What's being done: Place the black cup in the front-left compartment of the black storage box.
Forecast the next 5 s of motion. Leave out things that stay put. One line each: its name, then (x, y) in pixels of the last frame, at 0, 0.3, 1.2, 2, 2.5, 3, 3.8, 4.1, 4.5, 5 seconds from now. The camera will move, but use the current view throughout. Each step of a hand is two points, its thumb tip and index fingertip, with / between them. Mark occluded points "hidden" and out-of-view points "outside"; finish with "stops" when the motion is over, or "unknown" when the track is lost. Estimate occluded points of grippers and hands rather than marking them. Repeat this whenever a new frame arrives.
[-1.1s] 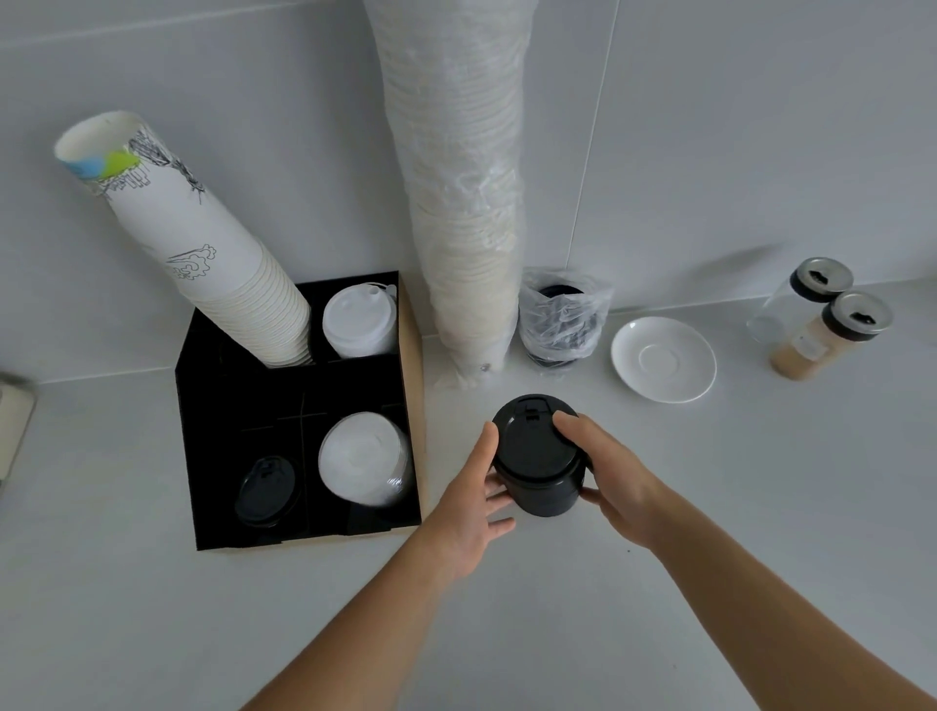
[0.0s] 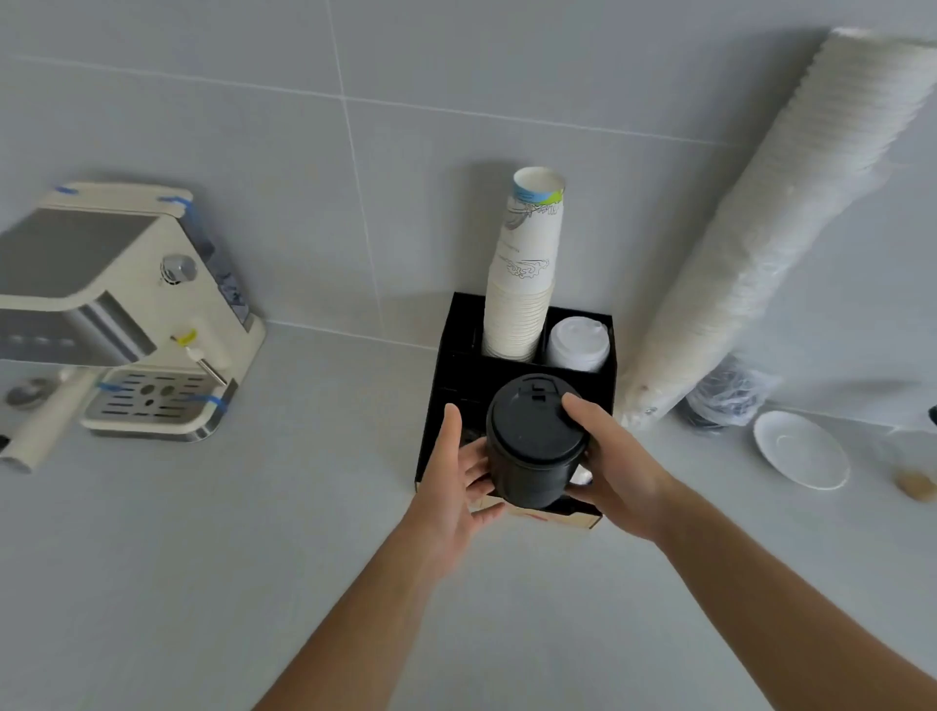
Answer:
black lidded cup (stack of black lids): (534, 438) (483, 406) (464, 418) (464, 425) (478, 412) (484, 416) (480, 410) (483, 413) (493, 408) (493, 408)
left hand: (456, 409)/(508, 436) (409, 378)/(448, 413) (432, 412)/(451, 421) (450, 403)/(462, 415) (460, 383)/(473, 399) (451, 384)/(467, 416) (473, 376)/(465, 395) (464, 381)/(468, 397) (443, 434)/(449, 445) (561, 461)/(557, 468)
right hand: (556, 400)/(529, 403) (501, 373)/(483, 375) (483, 386)/(471, 384) (501, 381)/(503, 369) (496, 377)/(485, 375) (486, 390)/(485, 381) (501, 396)/(486, 387) (509, 399)/(495, 397) (553, 400)/(562, 382) (569, 450)/(573, 416)

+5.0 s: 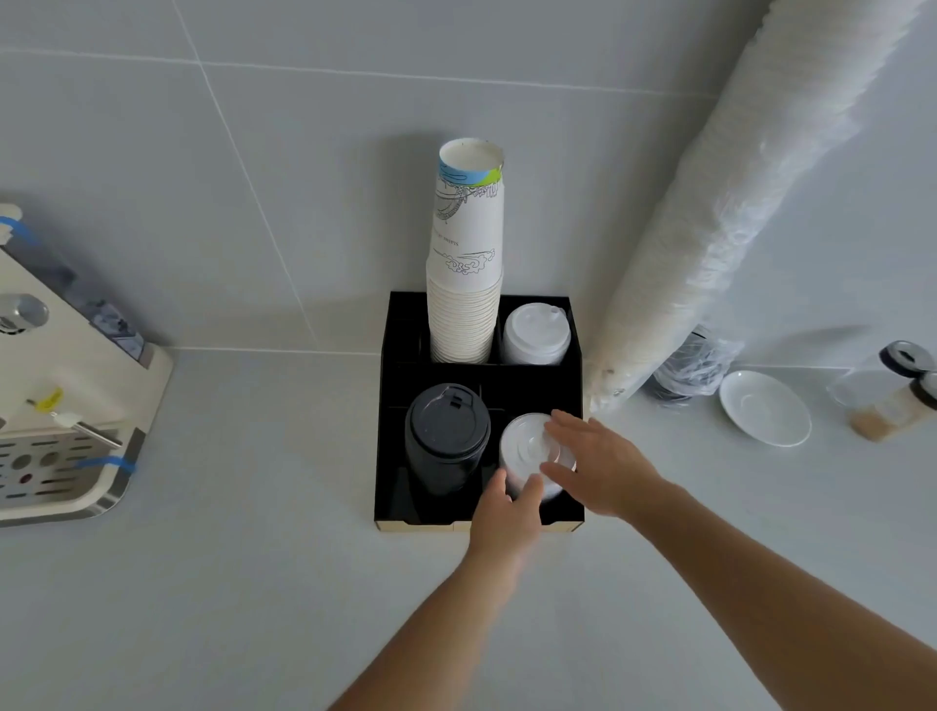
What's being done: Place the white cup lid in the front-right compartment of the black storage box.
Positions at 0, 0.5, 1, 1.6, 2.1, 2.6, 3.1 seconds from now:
left hand: (538, 477)/(534, 486) (519, 450)/(512, 446) (520, 445)/(500, 440) (571, 356)/(561, 360) (533, 348)/(526, 343) (512, 355)/(518, 347) (525, 350)/(525, 343)
right hand: (544, 460)/(543, 417) (550, 474)/(554, 441) (553, 460)/(553, 435) (570, 351)/(573, 324) (548, 345)/(553, 303) (544, 346)/(554, 308) (559, 346)/(557, 316)

